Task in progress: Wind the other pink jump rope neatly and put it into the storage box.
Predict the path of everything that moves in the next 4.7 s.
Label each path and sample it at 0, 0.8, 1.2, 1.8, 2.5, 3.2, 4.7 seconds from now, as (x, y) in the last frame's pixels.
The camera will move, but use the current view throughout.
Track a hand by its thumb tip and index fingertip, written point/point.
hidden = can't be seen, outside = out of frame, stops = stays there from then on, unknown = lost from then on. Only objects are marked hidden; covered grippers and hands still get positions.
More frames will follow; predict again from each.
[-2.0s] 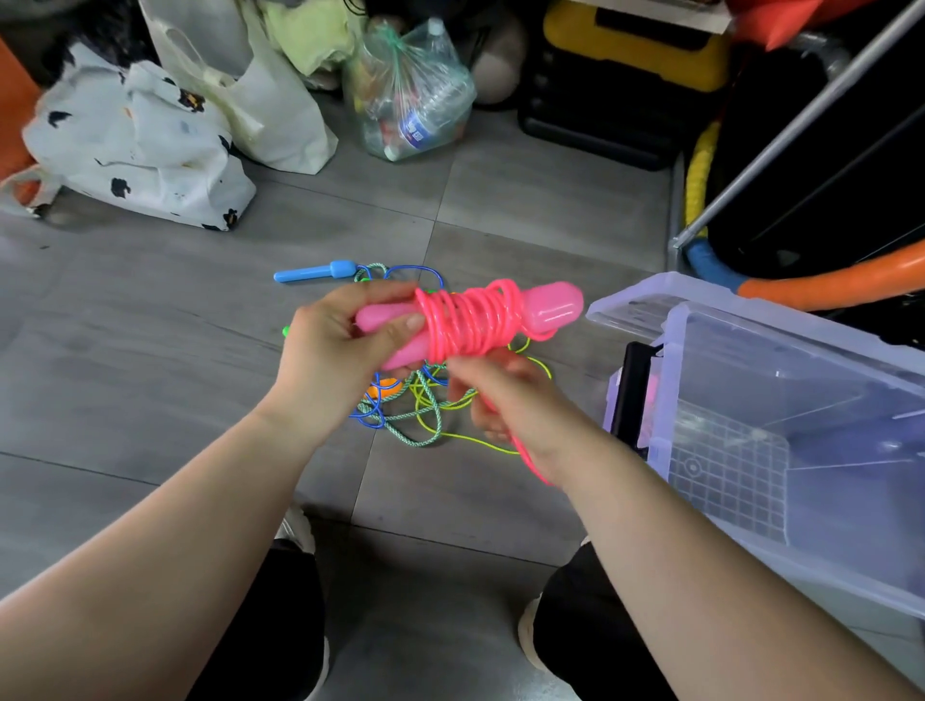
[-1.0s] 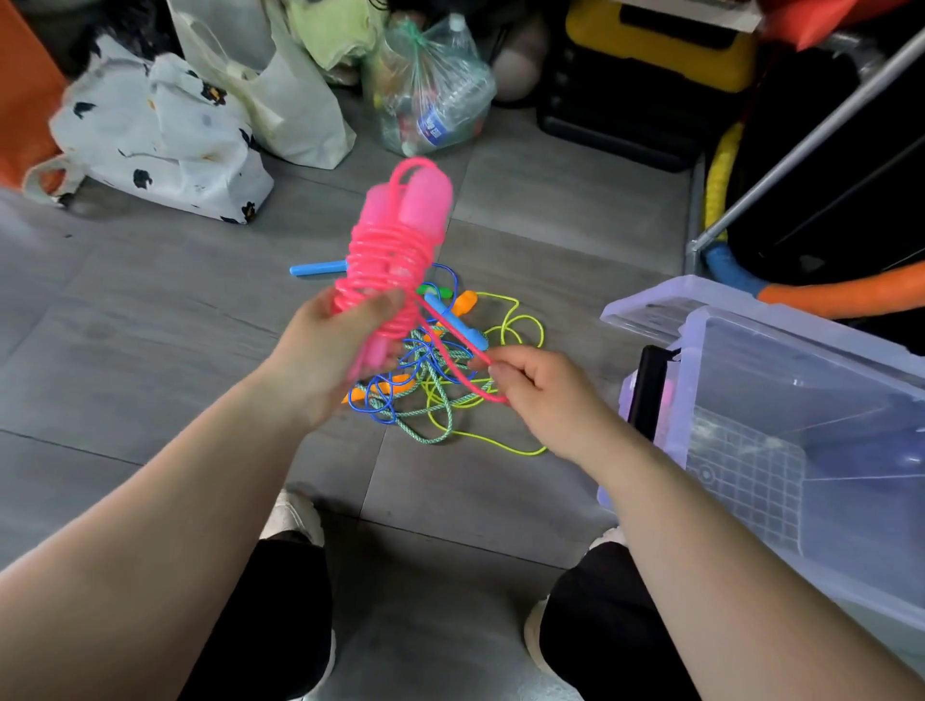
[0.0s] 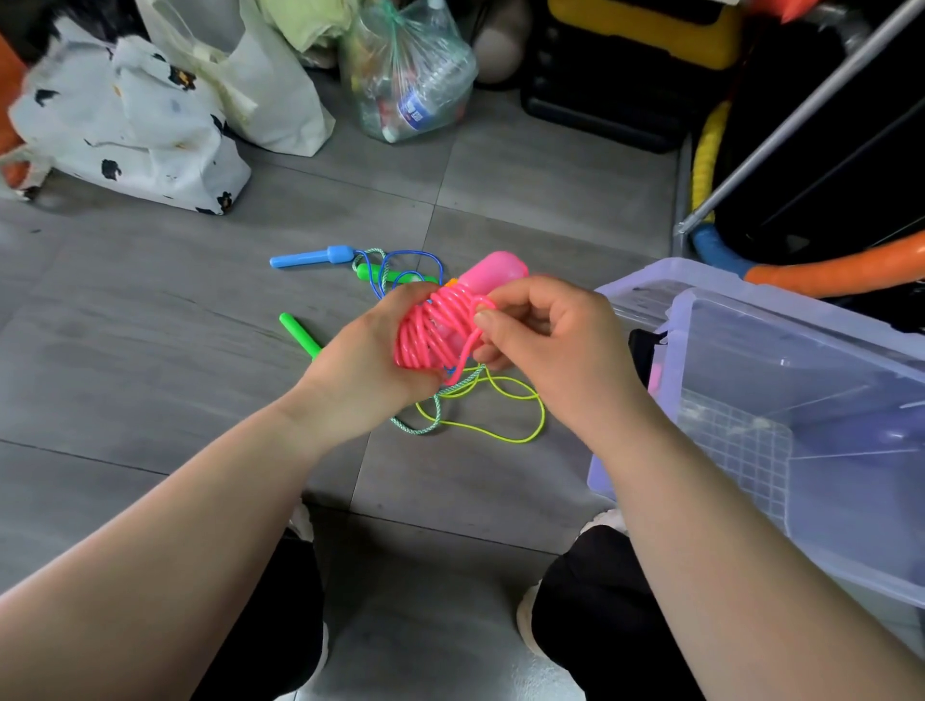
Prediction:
pink jump rope: (445, 324) (441, 301) (451, 308) (452, 314) (458, 320) (467, 310) (441, 310)
left hand: (444, 364)/(446, 277) (460, 353)/(437, 294) (475, 352)/(449, 285) (472, 358)/(442, 288) (475, 368)/(449, 292) (476, 354)/(455, 279) (466, 344)/(450, 279)
right hand: (469, 313)/(475, 321) (462, 323)/(470, 307) (457, 314)/(476, 307) (472, 324)/(485, 326) (484, 329)/(494, 327) (499, 310)/(504, 320) (472, 326)/(463, 331)

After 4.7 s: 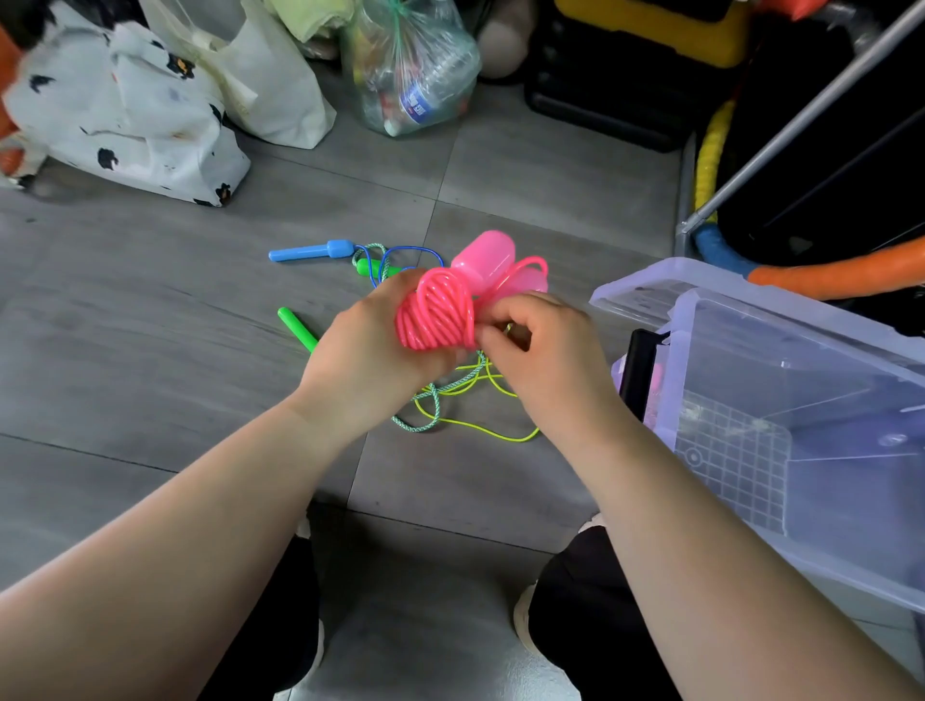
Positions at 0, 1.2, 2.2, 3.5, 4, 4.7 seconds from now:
pink jump rope: (445, 306) (463, 304) (455, 299) (456, 307) (469, 330) (488, 335)
left hand: (470, 342)/(454, 275) (472, 341)/(450, 256) (469, 346)/(454, 274) (473, 353)/(452, 302) (488, 381)/(469, 329) (496, 377)/(488, 334)
right hand: (476, 324)/(466, 329) (502, 303)/(513, 300) (522, 301)/(523, 258) (505, 328)/(509, 267) (502, 305)/(548, 316) (525, 272)/(536, 295)

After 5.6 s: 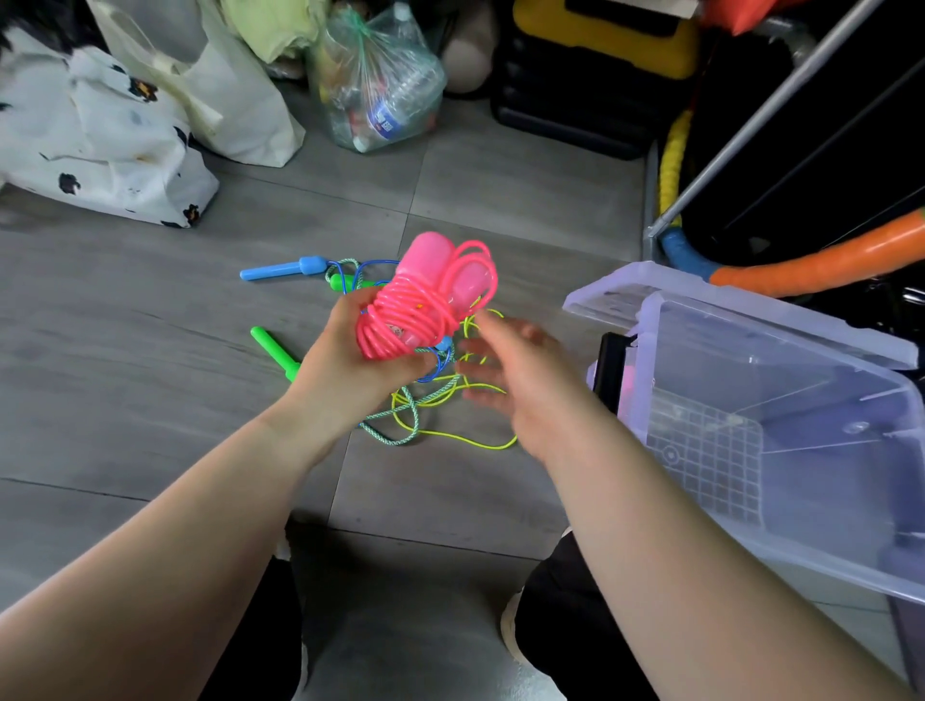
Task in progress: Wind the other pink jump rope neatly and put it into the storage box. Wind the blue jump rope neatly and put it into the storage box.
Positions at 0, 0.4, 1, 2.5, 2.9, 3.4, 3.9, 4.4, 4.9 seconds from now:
pink jump rope: (416, 305) (498, 355) (754, 438) (639, 419) stops
blue jump rope: (361, 273) (361, 273) (361, 273) (361, 273) (361, 273) (361, 273) (294, 245) (269, 220) (416, 323)
left hand: (437, 360)/(401, 287) (471, 423)/(517, 326) (612, 416)/(605, 383) (655, 400)/(660, 362) (463, 406)/(495, 340) (240, 329)/(270, 298) (243, 330)/(269, 316) (255, 324)/(287, 304) (353, 330)/(371, 310)
right hand: (464, 312)/(471, 316) (475, 330)/(482, 326) (745, 414)/(744, 418) (701, 397)/(693, 401) (649, 284)/(636, 278) (410, 378)/(414, 354) (423, 339)/(426, 319) (416, 351)/(412, 346) (466, 310)/(460, 285)

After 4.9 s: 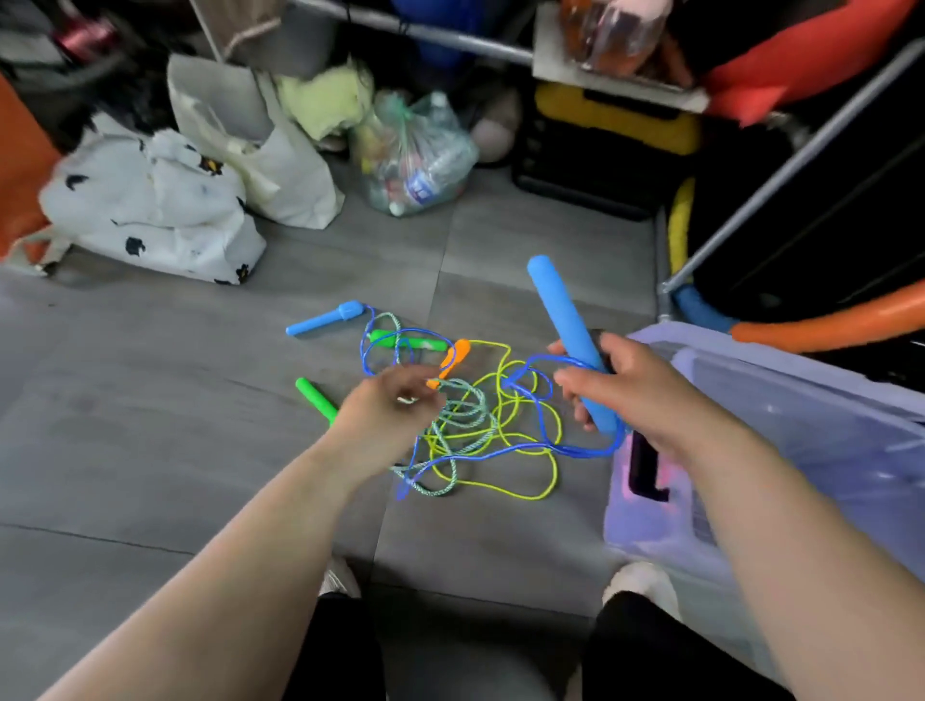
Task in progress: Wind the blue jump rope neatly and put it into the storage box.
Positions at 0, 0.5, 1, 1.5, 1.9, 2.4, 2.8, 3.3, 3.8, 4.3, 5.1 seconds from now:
blue jump rope: (549, 397) (585, 516) (535, 468) (429, 405) (436, 420) (474, 415) (561, 431) (627, 535) (687, 548) (637, 493) (523, 511)
left hand: (441, 392)/(455, 374) (563, 485)/(581, 465) (454, 471)/(453, 464) (331, 358)/(333, 351) (376, 359)/(348, 339) (411, 304)/(430, 305) (529, 356)/(564, 374) (375, 432)/(398, 472) (454, 467)/(430, 381) (585, 529)/(579, 548) (527, 458)/(531, 446)
right hand: (548, 376)/(546, 355) (610, 396)/(598, 391) (549, 382)/(553, 402) (442, 407)/(442, 406) (447, 432)/(448, 430) (483, 369)/(488, 372) (529, 404)/(545, 412) (816, 499)/(860, 521) (736, 479)/(766, 496) (751, 426)/(770, 431) (586, 532)/(556, 477)

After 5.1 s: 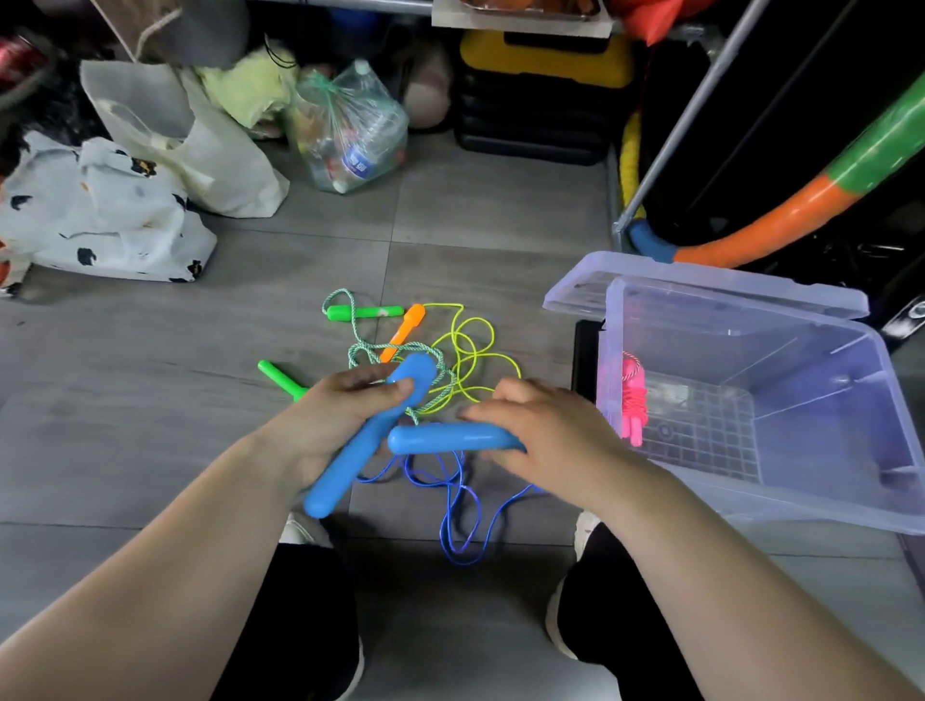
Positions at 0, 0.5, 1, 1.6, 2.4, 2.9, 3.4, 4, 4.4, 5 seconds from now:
blue jump rope: (426, 437) (429, 453) (431, 458) (433, 462) (449, 457) (468, 454) (466, 453) (454, 382) (450, 470) (500, 528)
left hand: (414, 384)/(423, 375) (437, 445)/(454, 426) (448, 407)/(457, 419) (442, 501)/(450, 471) (464, 505)/(453, 444) (470, 475)/(473, 480) (434, 514)/(439, 507) (457, 420)/(441, 423) (423, 485)/(411, 478) (447, 570)/(433, 565)
right hand: (465, 442)/(447, 400) (471, 462)/(481, 398) (487, 442)/(488, 403) (461, 462)/(450, 410) (493, 439)/(474, 398) (521, 415)/(488, 362) (537, 410)/(508, 389) (502, 443)/(491, 426) (461, 452)/(448, 443) (455, 469)/(475, 465)

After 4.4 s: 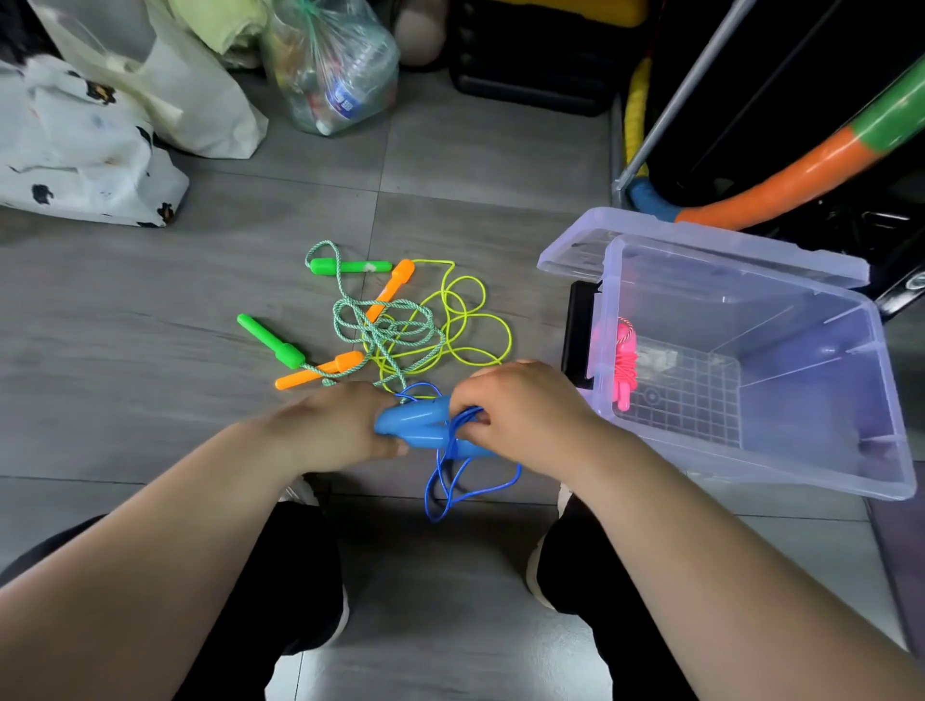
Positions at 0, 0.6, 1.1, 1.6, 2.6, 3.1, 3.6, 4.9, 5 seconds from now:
blue jump rope: (438, 431) (490, 490) (436, 334) (434, 437) (413, 323) (446, 474) (459, 406) (463, 409) (456, 369)
left hand: (409, 444)/(397, 437) (433, 532)/(418, 527) (425, 373)/(419, 369) (393, 461)/(376, 460) (391, 352)/(390, 357) (406, 504)/(385, 490) (402, 477)/(406, 456) (418, 464)/(418, 454) (399, 415)/(413, 416)
right hand: (450, 412)/(436, 403) (444, 430)/(466, 425) (442, 420)/(442, 425) (452, 409)/(430, 406) (425, 424)/(427, 426) (432, 414)/(427, 403) (466, 373)/(467, 368) (473, 337)/(465, 335) (445, 375)/(465, 393)

